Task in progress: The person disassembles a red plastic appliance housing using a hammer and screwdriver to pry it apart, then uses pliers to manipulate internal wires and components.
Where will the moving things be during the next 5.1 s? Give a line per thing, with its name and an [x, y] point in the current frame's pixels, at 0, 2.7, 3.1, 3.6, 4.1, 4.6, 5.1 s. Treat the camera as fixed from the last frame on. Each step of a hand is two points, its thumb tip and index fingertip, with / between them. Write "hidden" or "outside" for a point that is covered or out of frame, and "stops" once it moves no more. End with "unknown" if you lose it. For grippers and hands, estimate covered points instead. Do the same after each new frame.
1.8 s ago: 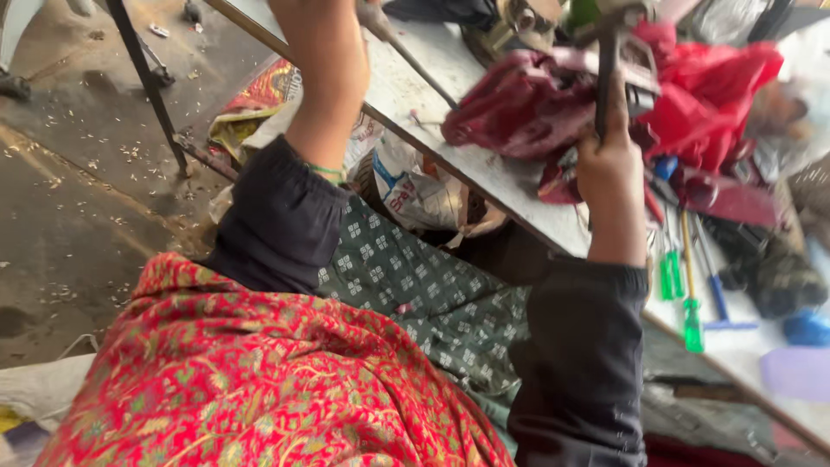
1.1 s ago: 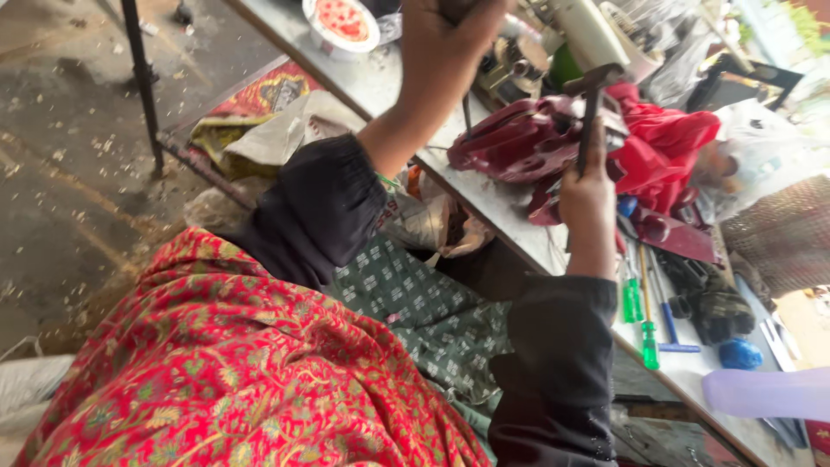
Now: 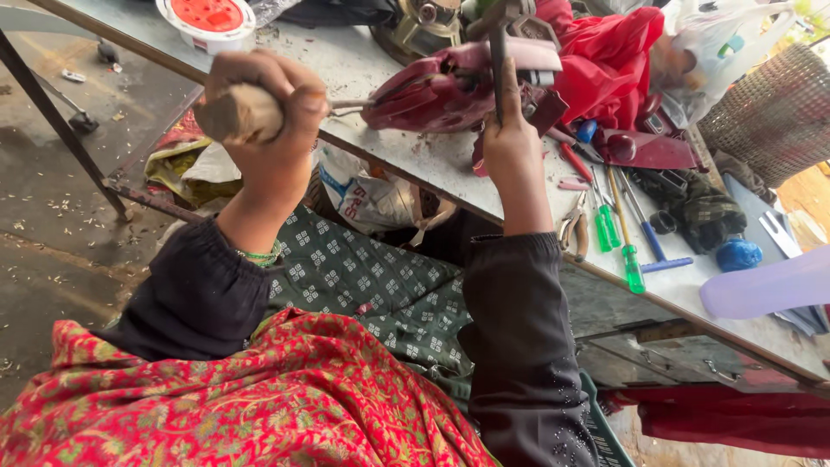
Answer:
claw hammer: [499, 58] [462, 14] [464, 42] [407, 105] [442, 167] [385, 317] [390, 308]
wooden-handled screwdriver: [266, 113] [296, 18] [461, 107] [460, 264] [384, 235] [260, 129] [313, 250]
red plastic appliance housing with handle: [454, 88] [429, 69] [404, 79] [439, 94] stops
left hand: [305, 90]/[273, 87] outside [478, 154]/[479, 114] [500, 369]/[535, 371] [415, 259]/[417, 212] [145, 73]/[181, 137] [253, 208]/[260, 214]
right hand: [490, 116]/[515, 59] [477, 86]/[476, 24] [453, 142]/[474, 112] [424, 170]/[430, 118] [442, 230]/[452, 188] [414, 321]/[406, 313] [418, 193]/[422, 165]

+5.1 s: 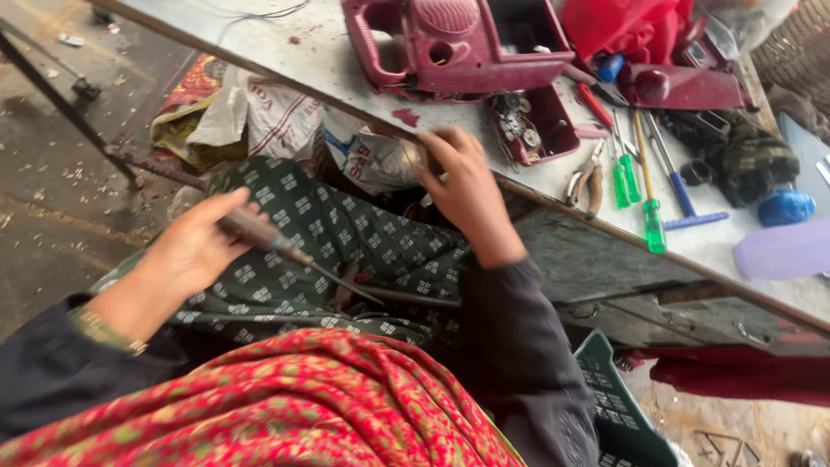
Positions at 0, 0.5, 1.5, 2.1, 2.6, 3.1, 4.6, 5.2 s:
claw hammer: [396, 296] [396, 296] [396, 296] [396, 296] [396, 296] [396, 296] [477, 241] [474, 180]
wooden-handled screwdriver: [288, 249] [347, 243] stops
red plastic appliance housing with handle: [454, 42] [454, 42] [453, 43] [464, 28] [427, 47] [413, 59] [390, 44] [396, 28]
red plastic cover piece with gears: [532, 125] [532, 125] [547, 133] [535, 82] [534, 32] [496, 19] hidden outside
left hand: [235, 193]/[245, 198] [248, 219]/[227, 165] [403, 144]/[393, 106] [441, 89]/[431, 90] [370, 53]/[381, 59] [355, 69]/[369, 77] [399, 145]/[391, 109] [402, 149]/[398, 113]
right hand: [417, 169]/[422, 136] [408, 152]/[411, 139] [529, 174]/[544, 180] [507, 173]/[535, 151] [432, 197]/[438, 178] [415, 243]/[415, 229] [482, 283]/[487, 245] [467, 207]/[481, 174]

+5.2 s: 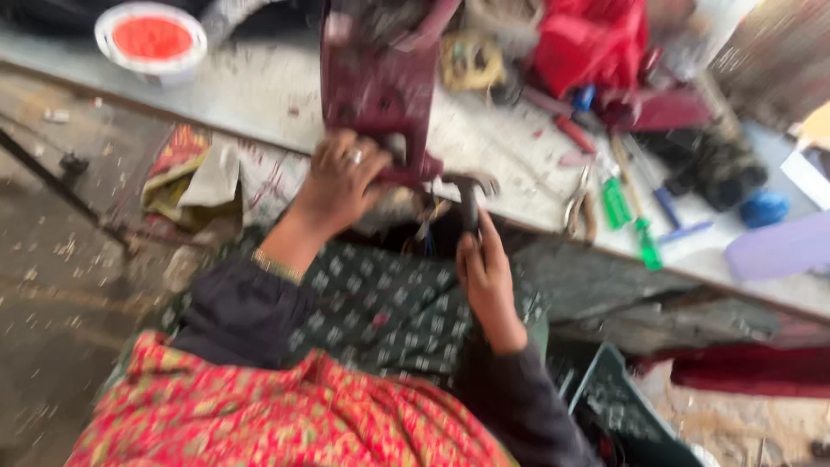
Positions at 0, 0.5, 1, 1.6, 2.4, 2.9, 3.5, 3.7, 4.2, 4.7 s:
claw hammer: [469, 210] [582, 222] [432, 319] [420, 337] stops
wooden-handled screwdriver: [360, 308] [360, 308] [360, 308] [303, 319] [301, 287] [250, 202] [345, 183] [283, 226] [296, 282] [340, 289]
red plastic appliance housing with handle: [380, 80] [380, 98] [380, 88] [385, 81] stops
red plastic cover piece with gears: [396, 19] [258, 75] stops
left hand: [398, 189]/[391, 157] [401, 186]/[394, 152] [399, 186]/[402, 150] [270, 343]/[275, 301] [238, 309]/[230, 267] [145, 267]/[105, 203] [311, 202]/[284, 158] [341, 236]/[302, 186] [379, 319]/[355, 307] [390, 336]/[376, 326]
right hand: [466, 236]/[475, 204] [535, 265]/[578, 218] [441, 323]/[434, 301] [445, 227]/[458, 182] [423, 176]/[443, 144] [430, 188]/[446, 157] [434, 193]/[449, 156] [431, 194]/[451, 154] [430, 195]/[444, 156] [425, 229]/[436, 194]

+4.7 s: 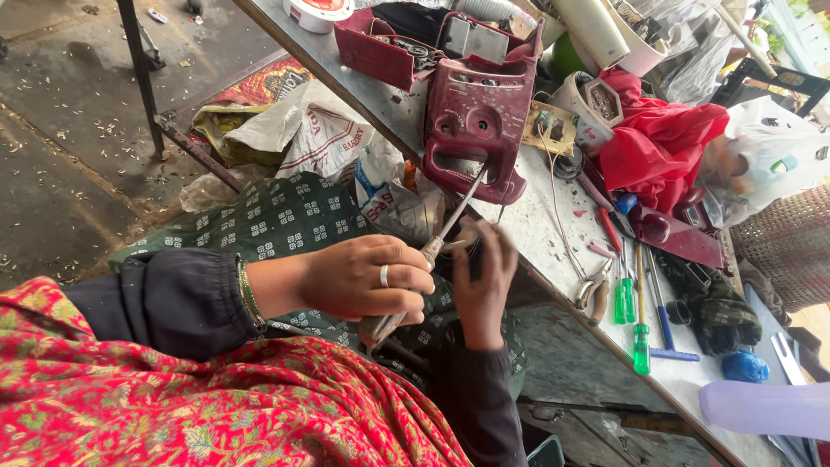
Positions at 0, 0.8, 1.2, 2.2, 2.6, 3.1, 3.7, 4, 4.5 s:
claw hammer: [407, 357] [404, 347] [504, 350] [485, 348] [481, 348] [477, 348] [479, 349] [479, 350] [489, 308]
wooden-handled screwdriver: [431, 252] [460, 216] [468, 212] [462, 204] [462, 204] [471, 201] [482, 198] [482, 200] [492, 194]
red plastic appliance housing with handle: [480, 110] [472, 87] [471, 82] [479, 75] stops
left hand: [414, 322]/[411, 306] [434, 262]/[461, 254] [443, 253]/[482, 220] [460, 206]/[471, 214] [466, 209]/[478, 209] [473, 196]/[487, 204] [486, 194]/[495, 205] [488, 197]/[496, 207] [492, 194]/[504, 216]
right hand: [465, 248]/[491, 221] [411, 366]/[416, 347] [496, 374]/[499, 350] [483, 367]/[487, 345] [479, 367]/[484, 347] [477, 368]/[481, 347] [477, 369]/[481, 349] [478, 370]/[483, 349] [484, 343]/[493, 319]

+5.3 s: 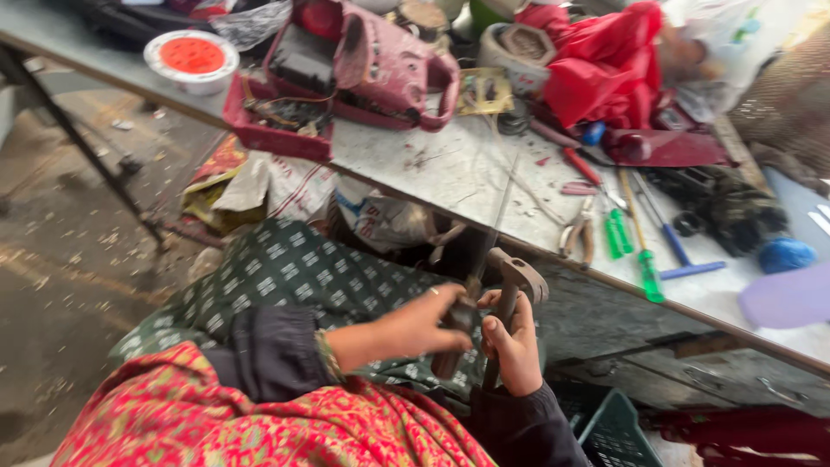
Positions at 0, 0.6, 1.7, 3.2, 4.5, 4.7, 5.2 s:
claw hammer: [507, 305] [459, 329] [394, 332] stops
wooden-handled screwdriver: [472, 288] [421, 274] [388, 344] stops
red plastic cover piece with gears: [279, 117] [279, 117] [345, 160] [415, 179] [427, 181] stops
left hand: [467, 345]/[463, 291] [410, 358]/[414, 337] [344, 190]/[338, 174] [413, 222]/[404, 179] [424, 240]/[419, 220] [425, 240]/[419, 222] [423, 251]/[419, 184]
right hand: [490, 319]/[498, 303] [440, 343]/[446, 313] [511, 405]/[514, 362] [460, 228]/[450, 207] [482, 226]/[454, 212] [479, 225]/[454, 209] [487, 217]/[457, 200]

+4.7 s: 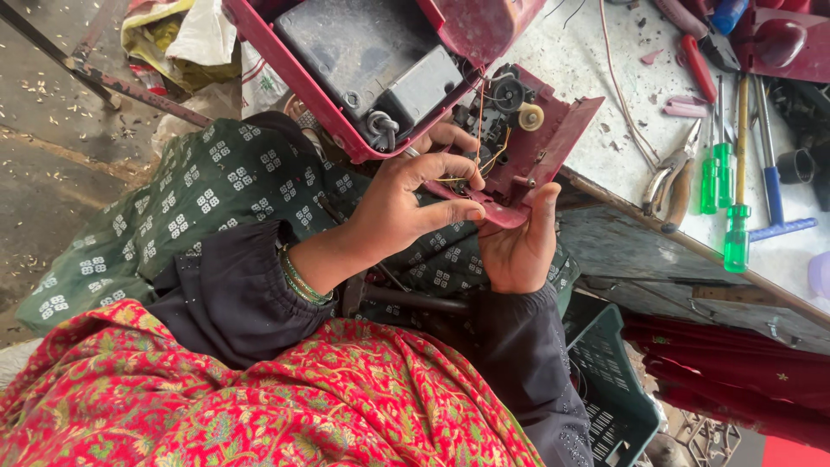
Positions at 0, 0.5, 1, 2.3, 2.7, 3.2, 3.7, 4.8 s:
red plastic cover piece with gears: [519, 140] [512, 147] [431, 146] [269, 70] [273, 88] [281, 97] [287, 97] [295, 97]
brown-handled needle-nose pliers: [673, 179] [673, 179] [673, 179] [661, 189] [704, 195] [596, 212] [510, 191] [618, 168]
left hand: [481, 220]/[474, 187] [479, 242]/[492, 137] [404, 192]/[373, 88] [157, 85]/[249, 4] [143, 91]/[234, 11] [153, 112]/[262, 9] [165, 114]/[272, 6] [181, 108]/[271, 21]
right hand: [560, 190]/[520, 151] [578, 184]/[530, 140] [511, 207]/[445, 173] [663, 226]/[684, 208] [716, 233]/[721, 219] [591, 216]/[580, 210] [501, 240]/[489, 208] [587, 266]/[605, 138]

